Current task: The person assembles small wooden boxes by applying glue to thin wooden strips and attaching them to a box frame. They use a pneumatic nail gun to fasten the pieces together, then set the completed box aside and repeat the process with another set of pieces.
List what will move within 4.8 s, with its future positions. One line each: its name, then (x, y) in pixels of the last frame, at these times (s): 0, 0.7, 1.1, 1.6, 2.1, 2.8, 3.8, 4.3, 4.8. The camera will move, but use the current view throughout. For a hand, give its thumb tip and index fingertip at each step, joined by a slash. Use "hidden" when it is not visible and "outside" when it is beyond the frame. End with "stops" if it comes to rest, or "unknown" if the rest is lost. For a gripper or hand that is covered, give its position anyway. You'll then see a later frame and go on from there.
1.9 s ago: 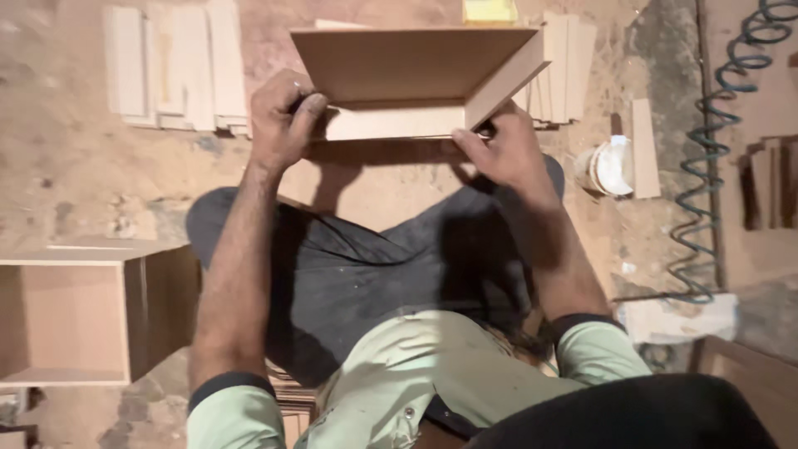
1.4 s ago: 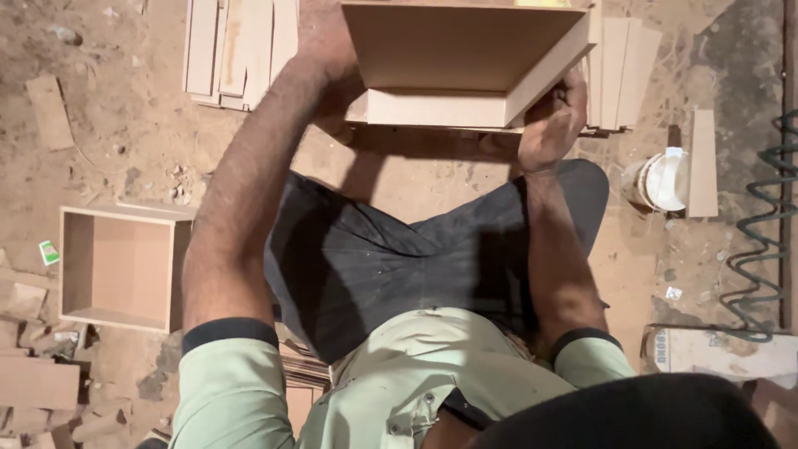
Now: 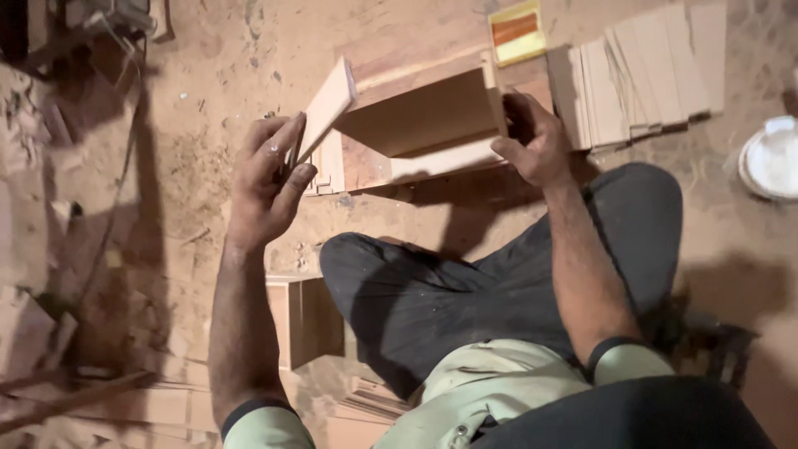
wooden box frame: (426, 122) (436, 129) (434, 131) (433, 131) (441, 123) (456, 120) (487, 61) (480, 96) (467, 123)
long wooden strip: (324, 110) (407, 87) (412, 84) (421, 84) (438, 79) (441, 82) outside (482, 50) (458, 86)
short wooden strip: hidden hidden hidden hidden hidden hidden (345, 146) (275, 195) (323, 156)
left hand: (311, 165)/(298, 118) (361, 122)/(380, 79) (372, 120)/(391, 78) (378, 122)/(395, 84) (365, 115)/(403, 84) unknown
right hand: (492, 143)/(499, 93) (475, 152)/(484, 101) (474, 154)/(481, 103) (478, 154)/(485, 100) (486, 151)/(492, 95) (504, 147)/(518, 97) (523, 110)/(533, 59) (511, 135)/(520, 105) (504, 142)/(514, 108)

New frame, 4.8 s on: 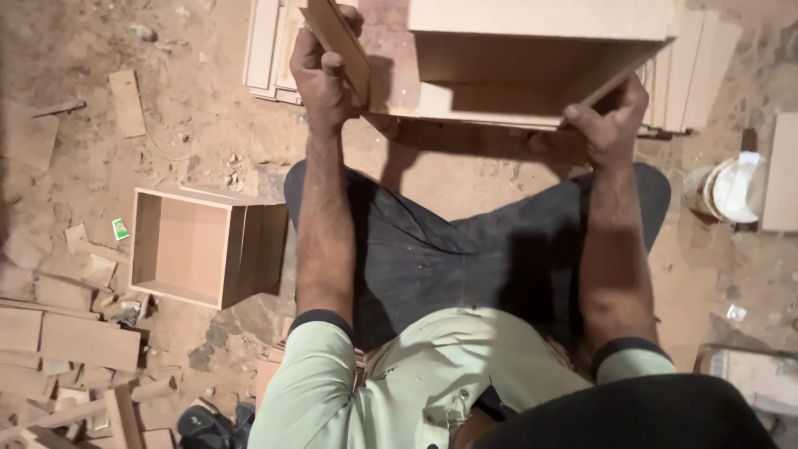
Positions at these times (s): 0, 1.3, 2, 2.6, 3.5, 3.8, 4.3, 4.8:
wooden box frame: (530, 69) (512, 75) (527, 84) (518, 70) (500, 62) (515, 55) (522, 40) (485, 63)
long wooden strip: (539, 17) (531, 29) (543, 46) (533, 29) (515, 7) outside outside hidden
short wooden strip: (339, 50) (406, 66) (405, 77) (408, 64) (404, 60) (411, 58) hidden hidden
left hand: (338, 64)/(340, 11) (425, 110)/(409, 54) (431, 46)/(446, 35) (408, 14)/outside (377, 38)/outside (405, 57)/outside (403, 62)/outside (412, 113)/(391, 62)
right hand: (571, 106)/(587, 69) (560, 125)/(581, 78) (597, 37)/(571, 30) (611, 17)/(568, 8) (601, 84)/(605, 22) (554, 132)/(576, 68) (651, 92)/outside (611, 86)/outside

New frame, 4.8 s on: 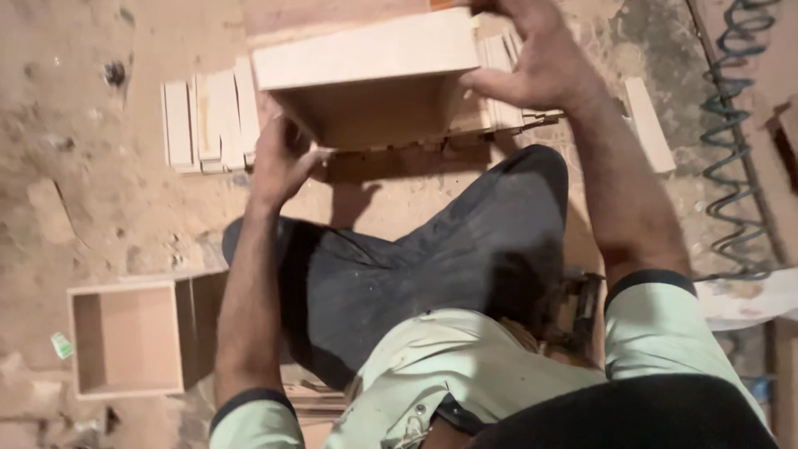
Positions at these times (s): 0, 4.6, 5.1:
wooden box frame: (372, 87) hidden (343, 91)
pneumatic nail gun: (576, 318) (606, 60) (611, 25)
right hand: (470, 80)/outside (620, 47)/(614, 60) outside

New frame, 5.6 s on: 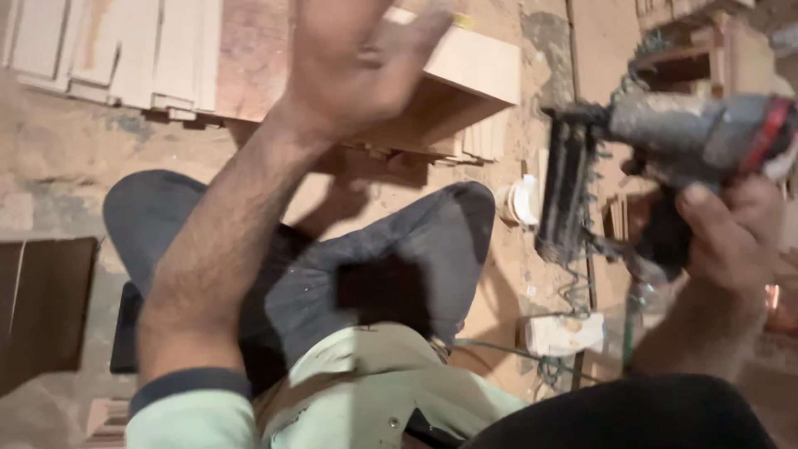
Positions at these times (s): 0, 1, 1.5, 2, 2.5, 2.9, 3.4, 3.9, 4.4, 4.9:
wooden box frame: (436, 90) (357, 54) (359, 53) (360, 49) (354, 49) (366, 51) (371, 52) (357, 49) stops
pneumatic nail gun: (648, 162) outside outside outside outside outside outside stops
left hand: (428, 29)/outside (355, 11)/outside (346, 15)/outside (368, 5)/outside outside (371, 2)/outside (375, 6)/outside (362, 4)/outside stops
right hand: (689, 188)/(666, 166) outside outside outside outside outside/(652, 6) (679, 9)/(637, 6) (682, 6)/outside (681, 11)/(644, 6) (677, 3)/outside

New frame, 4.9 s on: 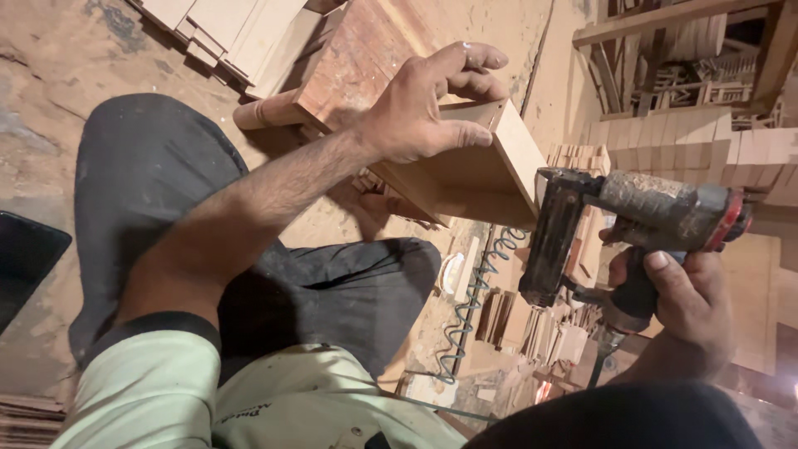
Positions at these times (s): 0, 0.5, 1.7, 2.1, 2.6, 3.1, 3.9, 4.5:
pneumatic nail gun: (626, 232) (628, 230) (639, 148) (641, 152) (640, 167) (640, 163) (637, 173) (495, 300)
left hand: (487, 143)/(497, 59) (492, 147)/(513, 98) (493, 146)/(504, 66) (495, 150)/(514, 82) (491, 152)/(507, 62) (488, 151)/(502, 64) (495, 148)/(507, 54) (478, 139)/(510, 76)
right hand: (657, 257)/(635, 226) (661, 256)/(640, 226) (682, 197)/(652, 174) (682, 203)/(654, 178) (680, 213)/(653, 186) (681, 207)/(660, 174) (673, 222)/(644, 195) (522, 318)/(512, 284)

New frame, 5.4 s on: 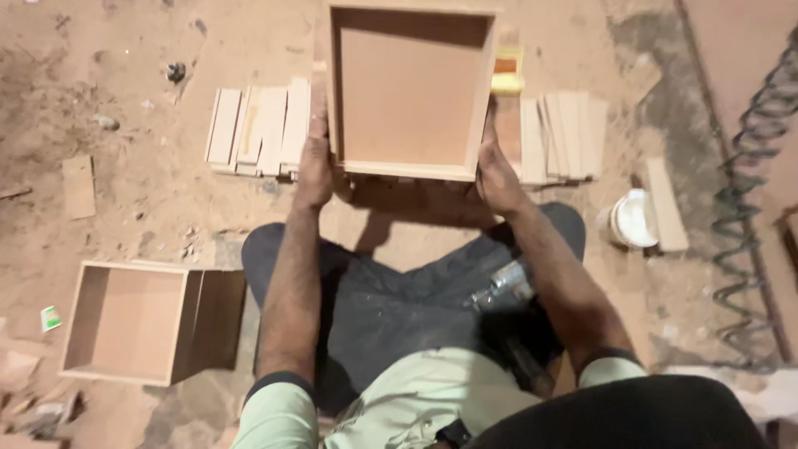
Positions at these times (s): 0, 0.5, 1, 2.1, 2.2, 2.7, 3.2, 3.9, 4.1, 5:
wooden box frame: (409, 92) (417, 144) (390, 108) (444, 109) (442, 108) (461, 100) (453, 104) (398, 110) (385, 111) (383, 108)
pneumatic nail gun: (505, 306) (505, 306) (505, 306) (505, 306) (505, 306) (505, 306) (508, 312) (667, 145) (676, 126) (663, 109)
left hand: (314, 125)/(332, 96) (264, 182)/(308, 114) (255, 51)/(273, 13) (476, 132)/(500, 47) (475, 134)/(496, 44) (475, 142)/(502, 41) (471, 134)/(493, 39) unknown
right hand: (488, 143)/(480, 103) (531, 188)/(486, 139) (467, 151)/(483, 85) (452, 160)/(480, 83) (443, 158)/(490, 74) (477, 224)/(496, 156) (517, 316)/(541, 278) (720, 170)/(699, 147) (722, 119)/(706, 107) (691, 67)/(696, 91)

